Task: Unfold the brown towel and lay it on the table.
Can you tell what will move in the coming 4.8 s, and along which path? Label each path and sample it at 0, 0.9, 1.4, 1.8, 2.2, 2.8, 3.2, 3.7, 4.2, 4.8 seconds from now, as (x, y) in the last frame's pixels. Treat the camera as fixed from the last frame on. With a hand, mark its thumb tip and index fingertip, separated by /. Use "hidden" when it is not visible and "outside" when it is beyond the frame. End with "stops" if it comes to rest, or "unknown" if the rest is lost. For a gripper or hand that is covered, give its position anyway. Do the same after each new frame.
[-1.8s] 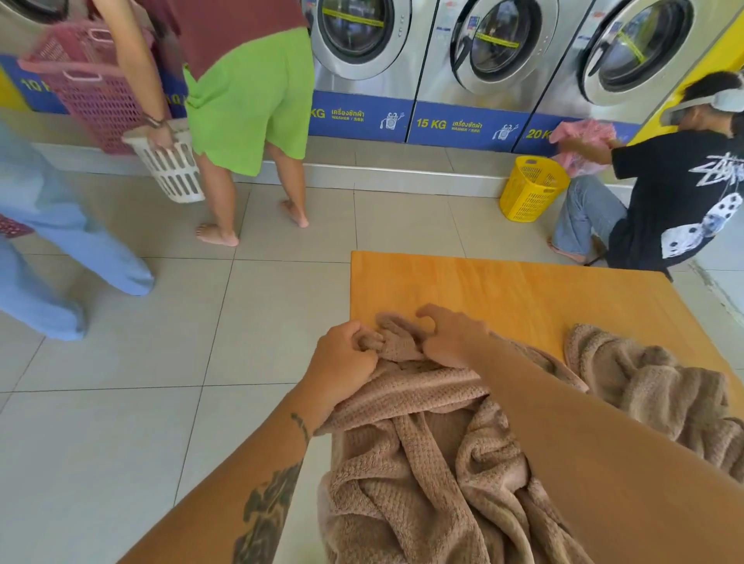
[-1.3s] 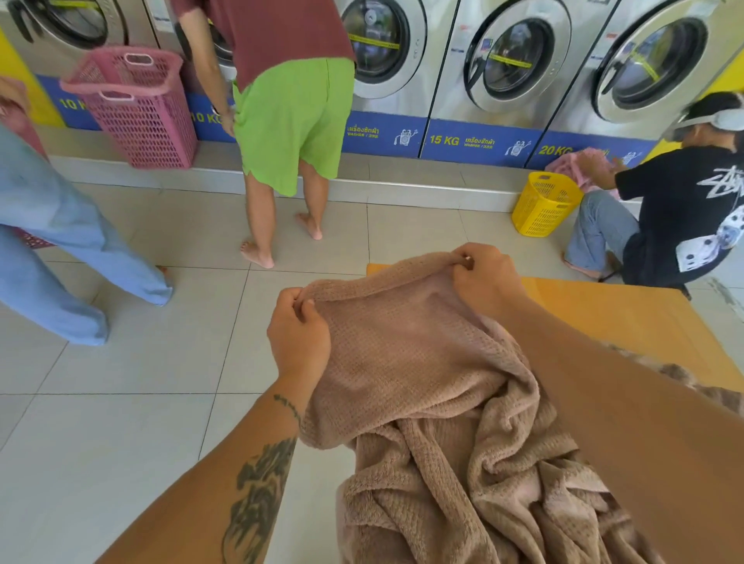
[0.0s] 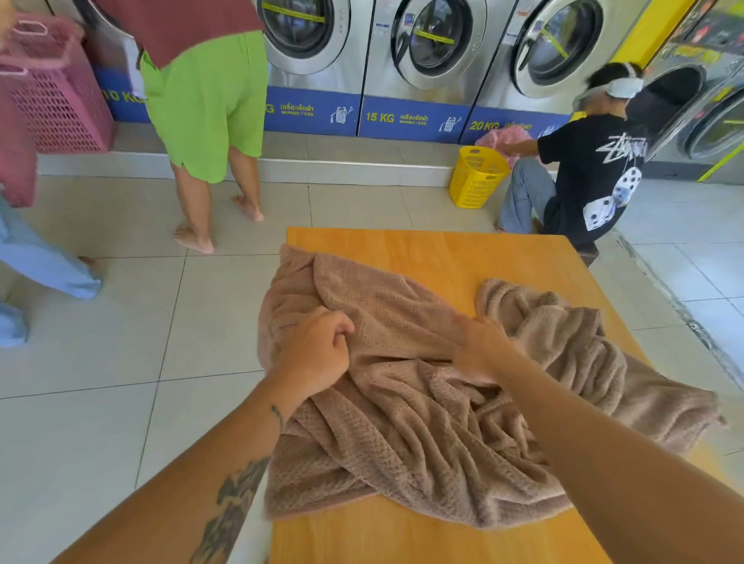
brown towel: (453, 401) (477, 384) (475, 345) (458, 331) (467, 321) (463, 312) (452, 315) (453, 323) (471, 338) (507, 343)
left hand: (339, 333)/(354, 330) (480, 325)/(473, 302) (452, 242)/(454, 244) (478, 264)/(482, 248) (475, 231)/(475, 231) (449, 227)/(454, 229) (460, 256)/(458, 248) (502, 278)/(515, 278) (570, 404)/(579, 398) (640, 433)/(613, 352)
right hand: (457, 353)/(454, 319) (532, 307)/(507, 295) (558, 245)/(558, 239) (520, 272)/(507, 258) (555, 265)/(554, 268) (556, 220)/(554, 219) (542, 261)/(537, 260) (575, 252)/(562, 246) (638, 405)/(620, 366) outside/(742, 361)

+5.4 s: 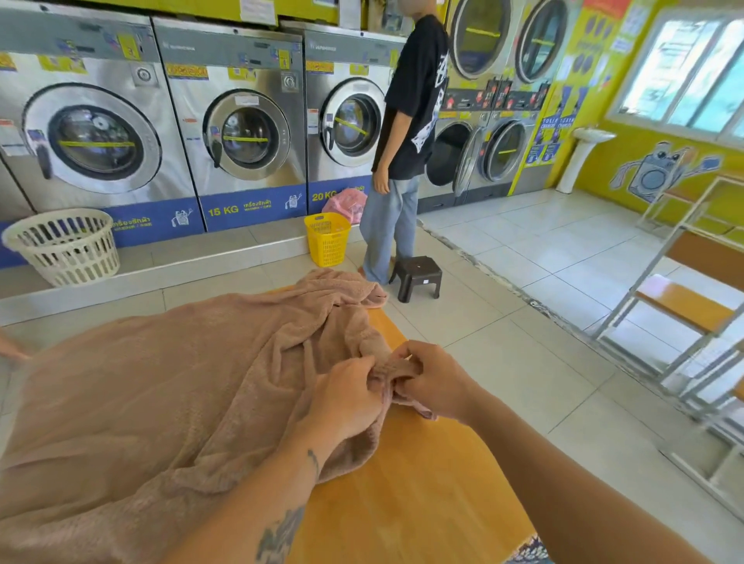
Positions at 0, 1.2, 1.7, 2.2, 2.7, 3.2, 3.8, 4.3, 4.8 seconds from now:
brown towel: (209, 407) (324, 361) (336, 367) (332, 374) (331, 372) (344, 360) (314, 361) (340, 330) (308, 345)
left hand: (376, 376)/(381, 383) (395, 364)/(418, 354) (410, 329)/(417, 331) (429, 337)/(435, 336) (417, 346)/(426, 345) (406, 306)/(412, 312) (371, 301)/(370, 294) (362, 252)/(349, 239) (365, 314)/(362, 304)
right hand: (407, 387)/(390, 369) (408, 356)/(399, 353) (439, 330)/(429, 333) (442, 330)/(431, 337) (435, 359)/(429, 363) (456, 320)/(462, 326) (406, 318)/(394, 314) (416, 302)/(417, 299) (409, 336)/(403, 332)

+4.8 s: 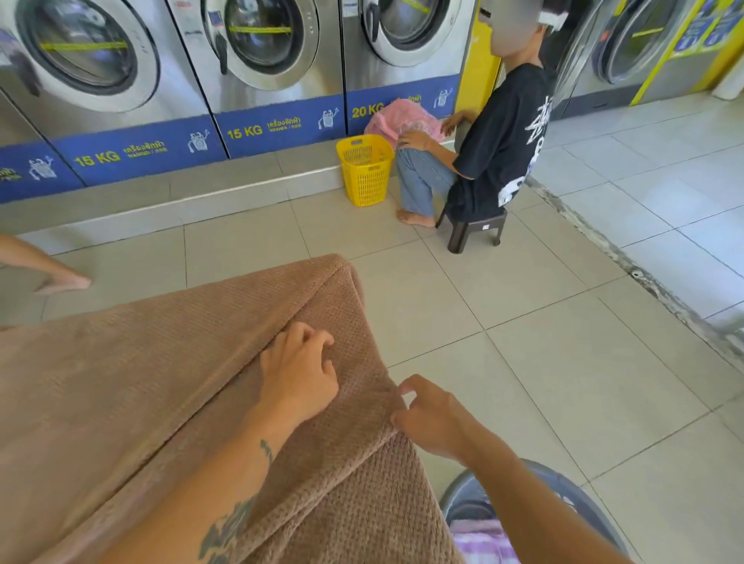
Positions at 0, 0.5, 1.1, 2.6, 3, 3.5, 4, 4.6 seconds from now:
brown towel: (209, 424) (150, 549) outside outside outside outside outside outside
left hand: (331, 357)/(332, 333) (343, 556)/(348, 553) outside outside outside outside outside unknown
right hand: (398, 413)/(395, 390) (452, 521)/(458, 519) outside outside outside outside outside outside

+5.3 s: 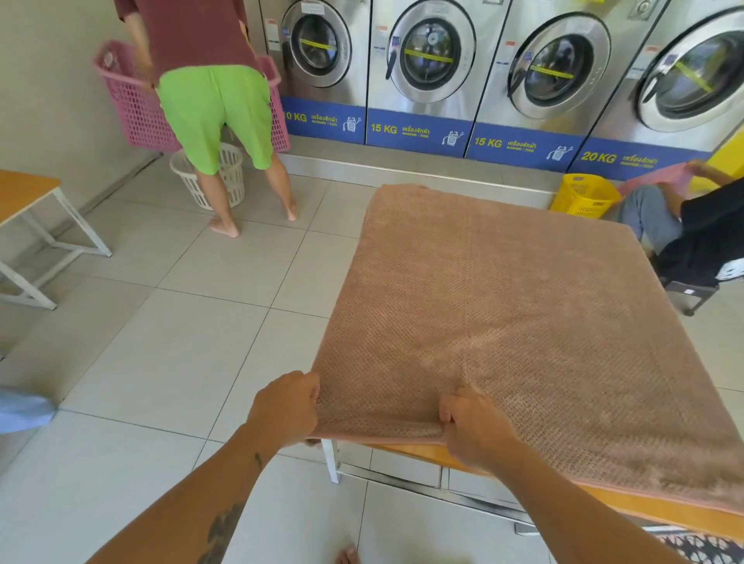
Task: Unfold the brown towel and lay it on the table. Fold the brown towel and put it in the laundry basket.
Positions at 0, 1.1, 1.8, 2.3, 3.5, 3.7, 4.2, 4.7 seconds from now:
brown towel: (506, 326) (585, 340) (592, 344) (524, 337) (432, 276) (416, 265) (402, 257) (418, 250)
left hand: (310, 394)/(313, 397) (556, 468)/(557, 470) (543, 447)/(560, 455) (313, 406)/(335, 409) (344, 276)/(357, 278) (347, 269)/(349, 272) (327, 241)/(334, 246) (354, 196)/(358, 203)
right hand: (457, 417)/(444, 416) outside (732, 481)/(704, 456) (470, 409)/(451, 388) (329, 308)/(366, 307) (326, 319)/(346, 311) (327, 287)/(342, 285) (355, 244)/(373, 240)

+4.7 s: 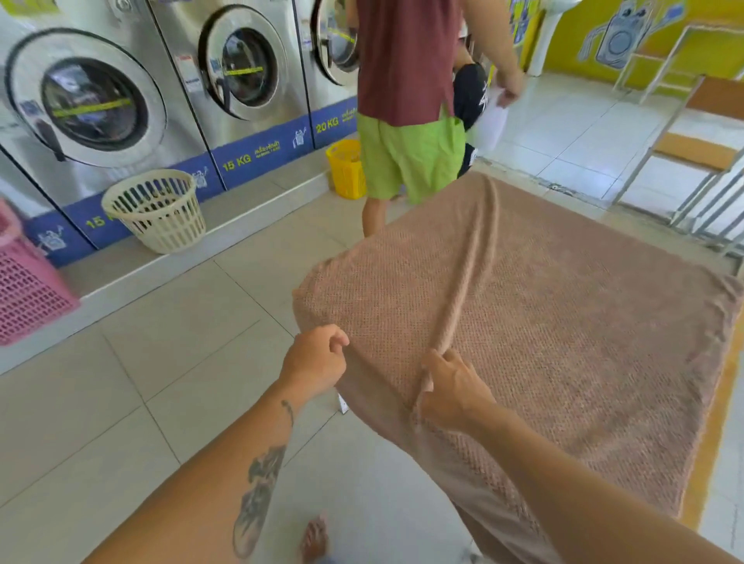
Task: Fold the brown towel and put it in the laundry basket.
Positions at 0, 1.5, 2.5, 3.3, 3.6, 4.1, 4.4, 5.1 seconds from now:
brown towel: (511, 337) (412, 285) (533, 341) (588, 409) (629, 399) (644, 364) (631, 360) (650, 377)
left hand: (334, 343)/(348, 345) (248, 310)/(254, 305) (490, 494)/(509, 494) outside outside outside outside outside
right hand: (427, 394)/(425, 368) (336, 314)/(336, 302) (595, 523)/(554, 487) outside outside outside outside outside

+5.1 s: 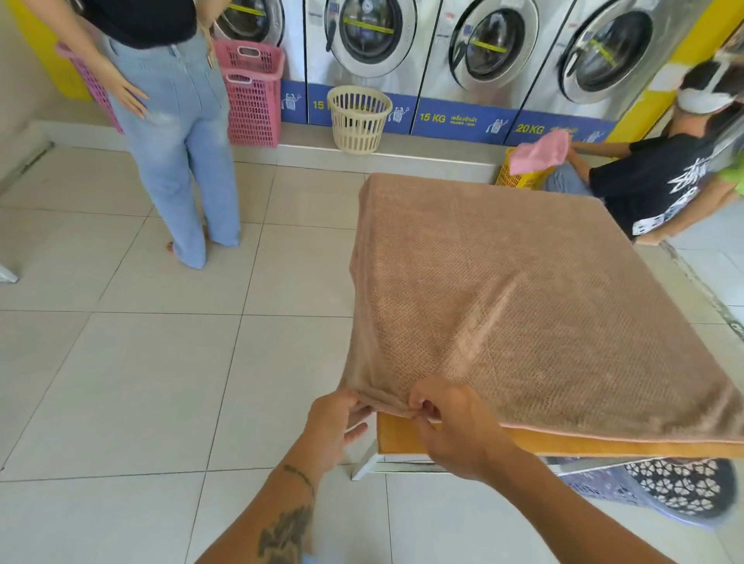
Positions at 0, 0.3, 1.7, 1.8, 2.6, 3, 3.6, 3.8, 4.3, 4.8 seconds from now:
brown towel: (511, 302) (502, 302) (583, 290) (597, 292) (579, 279) (551, 269) (532, 272) (528, 276) (528, 269) (561, 272)
left hand: (354, 398)/(362, 392) (357, 346)/(362, 334) (401, 268)/(421, 264) (405, 250)/(426, 249) (510, 197)/(518, 206) (476, 230)/(466, 234) (477, 201)/(471, 211) (425, 214)/(420, 221) (314, 166)/(312, 165) (496, 112)/(501, 123)
right hand: (424, 416)/(419, 418) (417, 409)/(410, 387) (529, 259)/(529, 270) (549, 265)/(558, 275) (536, 239)/(534, 234) (572, 207)/(560, 216) (518, 199)/(512, 206) (527, 176)/(521, 185) (587, 212)/(588, 221) (613, 219)/(619, 234)

